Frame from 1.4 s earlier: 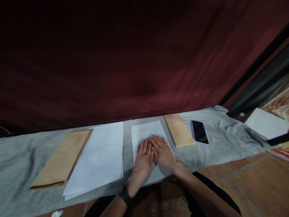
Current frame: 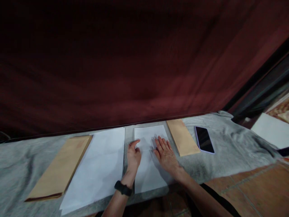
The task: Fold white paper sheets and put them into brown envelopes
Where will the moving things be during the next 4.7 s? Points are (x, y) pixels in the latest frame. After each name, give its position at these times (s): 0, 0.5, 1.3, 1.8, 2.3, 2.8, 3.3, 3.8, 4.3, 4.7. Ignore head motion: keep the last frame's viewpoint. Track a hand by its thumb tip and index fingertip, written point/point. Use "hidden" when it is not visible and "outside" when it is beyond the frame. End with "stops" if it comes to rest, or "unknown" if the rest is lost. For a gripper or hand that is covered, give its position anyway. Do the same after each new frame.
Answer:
left hand: (136, 149)/(140, 140) (136, 151)/(140, 142) (160, 171)/(158, 156) (148, 170)/(147, 155) (143, 169)/(140, 155) (159, 143)/(157, 134) (141, 144)/(136, 137) (147, 147)/(146, 138) (146, 146)/(142, 138) (143, 148)/(140, 138)
right hand: (155, 151)/(155, 140) (154, 157)/(151, 147) (161, 157)/(158, 147) (157, 170)/(156, 155) (164, 168)/(164, 153) (163, 167)/(164, 153) (163, 161)/(163, 151) (153, 145)/(151, 137) (151, 134)/(153, 127) (156, 142)/(157, 134)

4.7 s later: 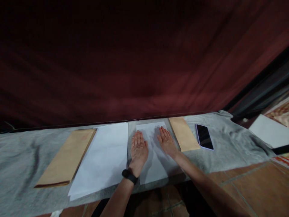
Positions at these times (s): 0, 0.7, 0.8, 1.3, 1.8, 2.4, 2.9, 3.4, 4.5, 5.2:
white paper sheet: (155, 149) (156, 147) (156, 147) (157, 147) (157, 147) (155, 153) (154, 149) (152, 146) (151, 141) (151, 142)
left hand: (146, 143)/(143, 133) (148, 159)/(144, 147) (146, 159)/(142, 148) (158, 181)/(161, 163) (146, 175)/(156, 165) (143, 180)/(145, 178) (142, 162)/(141, 166) (137, 153)/(135, 159) (136, 146)/(134, 145) (136, 142)/(133, 142)
right hand: (158, 138)/(159, 130) (168, 162)/(166, 149) (171, 163)/(168, 150) (173, 175)/(167, 158) (177, 175)/(167, 161) (174, 170)/(170, 169) (170, 153)/(170, 154) (168, 146)/(168, 138) (163, 137)/(166, 130) (163, 134)/(164, 128)

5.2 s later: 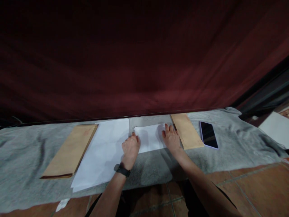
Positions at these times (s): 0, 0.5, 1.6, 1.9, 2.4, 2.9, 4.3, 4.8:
left hand: (136, 138)/(133, 138) (136, 137)/(134, 138) (146, 137)/(140, 130) (144, 137)/(139, 130) (153, 140)/(153, 130) (150, 137)/(150, 128) (155, 151)/(154, 139) (156, 158)/(151, 144)
right hand: (164, 131)/(165, 125) (152, 138)/(151, 130) (160, 134)/(161, 126) (163, 134)/(165, 127) (151, 136)/(149, 129) (152, 133)/(150, 127) (158, 144)/(155, 135) (158, 153)/(156, 141)

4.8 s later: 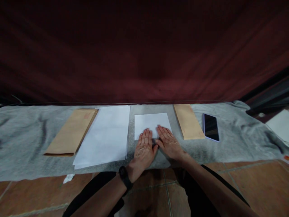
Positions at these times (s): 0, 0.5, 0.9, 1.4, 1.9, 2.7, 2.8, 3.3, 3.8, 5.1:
left hand: (155, 145)/(151, 132) (148, 142)/(141, 132) (154, 138)/(154, 126) (149, 133)/(146, 124) (144, 130)/(138, 122) (151, 126)/(151, 118) (150, 125)/(151, 117) (149, 124)/(147, 116) (145, 124)/(141, 116) (158, 142)/(151, 128)
right hand: (157, 141)/(157, 129) (163, 139)/(167, 128) (156, 136)/(155, 126) (158, 133)/(161, 123) (164, 129)/(168, 120) (152, 125)/(152, 118) (152, 125)/(153, 118) (156, 124)/(158, 116) (161, 124)/(164, 116) (161, 142)/(163, 129)

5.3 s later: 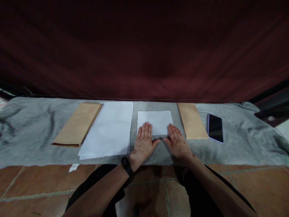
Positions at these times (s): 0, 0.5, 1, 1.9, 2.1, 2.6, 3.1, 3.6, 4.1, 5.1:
white paper sheet: (155, 122) (155, 122) (155, 122) (155, 122) (155, 122) (155, 122) (155, 123) (154, 123) (154, 123) (155, 111)
left hand: (159, 140)/(150, 126) (154, 139)/(145, 126) (156, 145)/(156, 131) (156, 134)/(158, 123) (154, 132)/(157, 120) (149, 124)/(145, 116) (155, 124)/(155, 115) (152, 121)/(150, 113) (145, 122)/(141, 114) (150, 112)/(154, 110)
right hand: (165, 139)/(168, 126) (167, 138)/(172, 126) (159, 145)/(159, 132) (157, 133)/(157, 123) (156, 130)/(155, 121) (161, 125)/(165, 117) (157, 121)/(158, 114) (157, 120)/(159, 113) (170, 120)/(172, 116) (174, 114)/(170, 114)

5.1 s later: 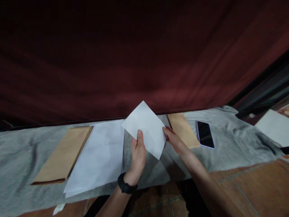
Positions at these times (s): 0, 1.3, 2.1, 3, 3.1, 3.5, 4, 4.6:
white paper sheet: (145, 128) (151, 142) stops
left hand: (140, 132)/(144, 127) (134, 145)/(131, 133) (160, 168)/(152, 149) (151, 164)/(136, 150) (150, 163)/(135, 151) (151, 158)/(148, 145) (149, 154)/(147, 141) (141, 150)/(134, 142)
right hand: (164, 128)/(161, 128) (149, 156)/(149, 144) (156, 162)/(152, 149) (161, 162)/(168, 147) (161, 162)/(169, 147) (158, 158)/(157, 144) (152, 155)/(154, 143) (159, 151)/(165, 139)

